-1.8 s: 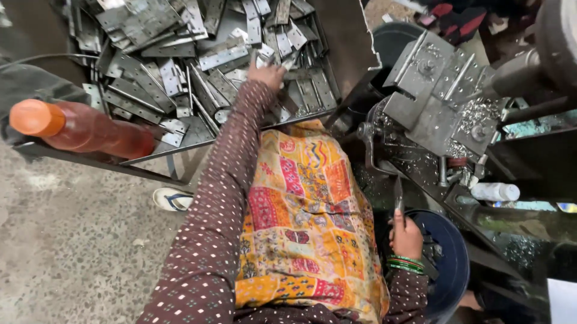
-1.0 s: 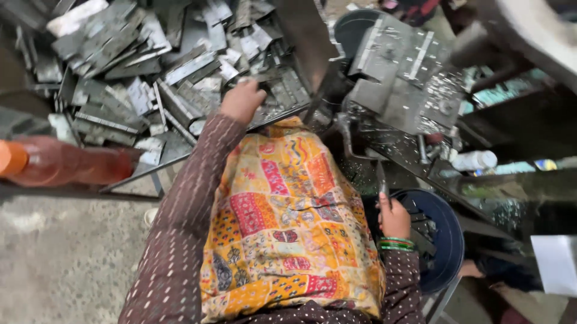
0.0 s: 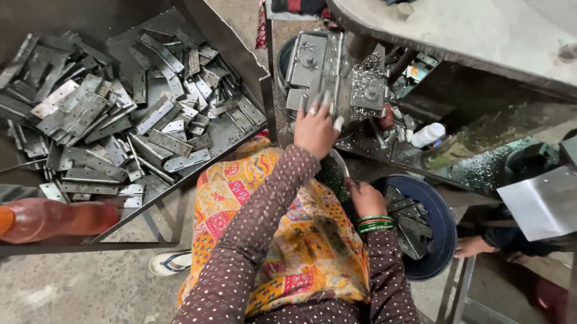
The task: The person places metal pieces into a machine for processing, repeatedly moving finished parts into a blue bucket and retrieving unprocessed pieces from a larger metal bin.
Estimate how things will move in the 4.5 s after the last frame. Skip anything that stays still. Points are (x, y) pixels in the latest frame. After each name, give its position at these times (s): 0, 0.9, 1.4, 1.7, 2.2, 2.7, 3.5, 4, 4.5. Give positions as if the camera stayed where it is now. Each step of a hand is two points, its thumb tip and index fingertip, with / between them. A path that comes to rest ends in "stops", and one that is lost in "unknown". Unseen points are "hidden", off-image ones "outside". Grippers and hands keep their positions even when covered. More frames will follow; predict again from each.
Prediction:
steel hinge: (333, 94) (330, 79) (336, 76) (337, 68) (333, 58) (338, 64) (322, 86) (326, 89) (332, 91)
left hand: (338, 123)/(329, 120) (332, 104)/(327, 103) (336, 113)/(332, 105) (337, 101)/(335, 98) (331, 88)/(328, 93) (333, 97)/(333, 102) (347, 94)/(349, 87) (329, 118)/(320, 108) (335, 123)/(329, 115)
right hand: (348, 179)/(357, 195) (347, 185)/(358, 197) (348, 186)/(359, 198) (341, 191)/(350, 199) (346, 187)/(353, 201) (354, 182)/(355, 199) (358, 177)/(355, 195) (353, 177)/(355, 195) (342, 189)/(347, 196)

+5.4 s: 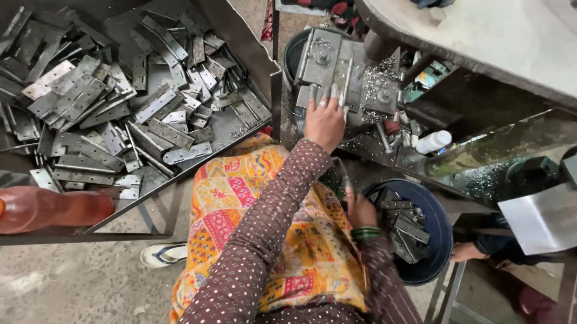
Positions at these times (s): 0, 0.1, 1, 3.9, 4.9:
bent steel lever handle: (344, 175) (348, 168) (341, 175) (318, 143) (318, 143)
steel hinge: (343, 79) (347, 72) (345, 54) hidden hidden
left hand: (340, 112)/(338, 101) (342, 105)/(340, 99) (338, 88)/(338, 88) (233, 165)/(229, 154) (225, 160)/(222, 150)

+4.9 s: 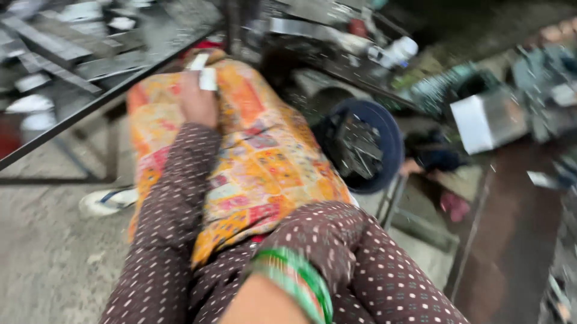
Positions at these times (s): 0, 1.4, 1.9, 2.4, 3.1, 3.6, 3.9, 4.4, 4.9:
bent steel lever handle: (323, 33) (323, 33) (323, 33) (323, 33) (360, 75) (356, 83) (328, 115) (341, 97) (336, 108)
steel hinge: hidden (139, 34) (162, 33) (196, 12) outside outside outside outside outside
left hand: (208, 75)/(201, 64) (151, 65)/(124, 42) (164, 53)/(159, 42) (185, 44)/(179, 21) (338, 29)/outside (347, 38)/(341, 15) (345, 35)/(342, 15) (345, 13)/(338, 10) (337, 20)/(334, 11)
right hand: outside (203, 175)/(207, 185) (201, 170)/(205, 181) (283, 88)/(282, 83) (365, 90)/(377, 99) (361, 93)/(374, 107) (325, 134)/(337, 130) (344, 126)/(359, 124) (338, 138)/(352, 130)

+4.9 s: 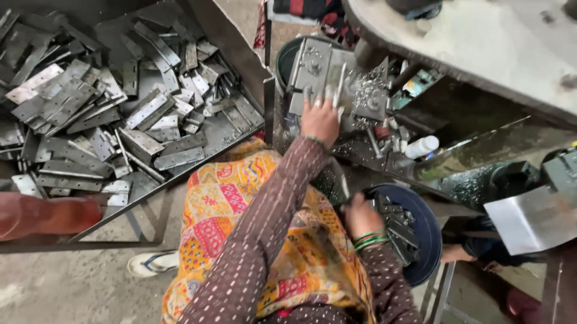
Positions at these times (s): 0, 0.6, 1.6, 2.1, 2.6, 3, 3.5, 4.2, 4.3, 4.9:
steel hinge: (336, 83) (344, 79) (341, 132) (323, 98) (340, 100) (337, 99) (342, 89) (342, 70) (343, 70) (337, 71)
left hand: (333, 114)/(332, 106) (336, 113)/(337, 112) (334, 147)/(336, 134) (339, 115)/(342, 97) (341, 135)/(337, 124) (336, 130)/(332, 127) (343, 113)/(338, 109) (340, 105)/(340, 100) (340, 106)/(340, 100) (332, 103)/(331, 100)
right hand: (344, 208)/(359, 201) (345, 215)/(357, 208) (352, 203)/(363, 201) (347, 200)/(360, 199) (350, 198)/(362, 195) (336, 202)/(346, 200) (351, 202)/(364, 198) (347, 200)/(361, 194) (342, 195)/(351, 196) (343, 212)/(356, 203)

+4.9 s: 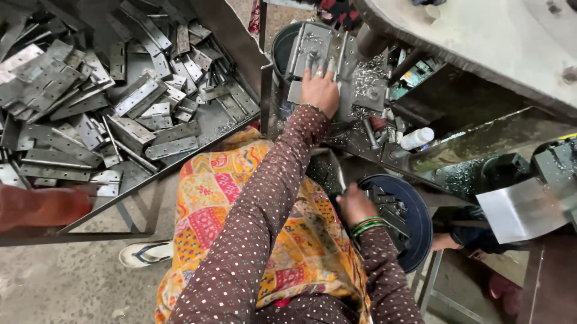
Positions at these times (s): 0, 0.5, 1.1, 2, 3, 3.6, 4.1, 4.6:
bent steel lever handle: (337, 169) (347, 169) (348, 162) (346, 163) (345, 168) (340, 172) (336, 174) (345, 165)
steel hinge: (339, 55) (351, 50) (351, 50) (351, 50) (351, 50) hidden hidden hidden
steel hinge: (130, 133) (130, 133) (116, 125) (347, 101) (344, 88) (346, 87) (344, 88) (350, 64)
left hand: (332, 89)/(332, 87) (309, 117)/(309, 107) (136, 124)/(132, 120) (326, 138)/(326, 116) (344, 122)/(335, 121) (346, 122)/(339, 117) (345, 115)/(339, 111) (348, 93)/(341, 93)
right hand: (340, 201)/(353, 192) (350, 203)/(362, 196) (350, 193)/(366, 188) (347, 188)/(362, 182) (346, 192)/(360, 188) (340, 198)/(354, 188) (335, 198)/(345, 182) (345, 192)/(357, 184)

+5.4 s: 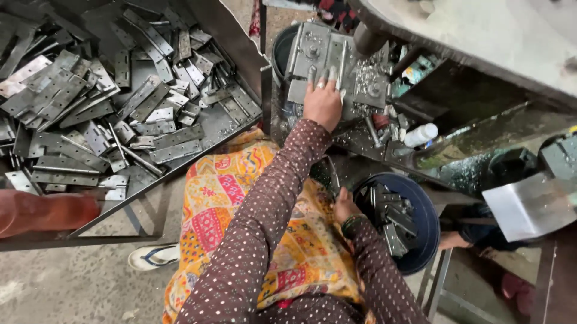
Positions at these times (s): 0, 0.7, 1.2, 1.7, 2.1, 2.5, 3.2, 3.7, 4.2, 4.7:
bent steel lever handle: (333, 174) (338, 171) (347, 167) (347, 165) (345, 163) (343, 166) (342, 165) (344, 163) (335, 171) (334, 171)
steel hinge: (338, 61) (345, 46) (343, 112) (354, 77) (335, 93) (343, 78) (343, 61) (340, 64) (342, 60) (332, 50)
left hand: (339, 94)/(336, 86) (339, 79)/(336, 84) (338, 138)/(338, 125) (349, 99)/(349, 95) (343, 119)/(327, 106) (343, 112)/(337, 101) (343, 90)/(336, 86) (338, 99)/(337, 93) (337, 103)/(336, 100) (330, 91)/(329, 90)
right hand: (331, 199)/(341, 195) (337, 201)/(347, 192) (350, 191)/(363, 185) (348, 189)/(362, 185) (348, 189)/(362, 183) (346, 193)/(356, 187) (344, 190)/(356, 183) (348, 197)/(361, 186) (335, 200)/(347, 184) (335, 198)/(345, 185)

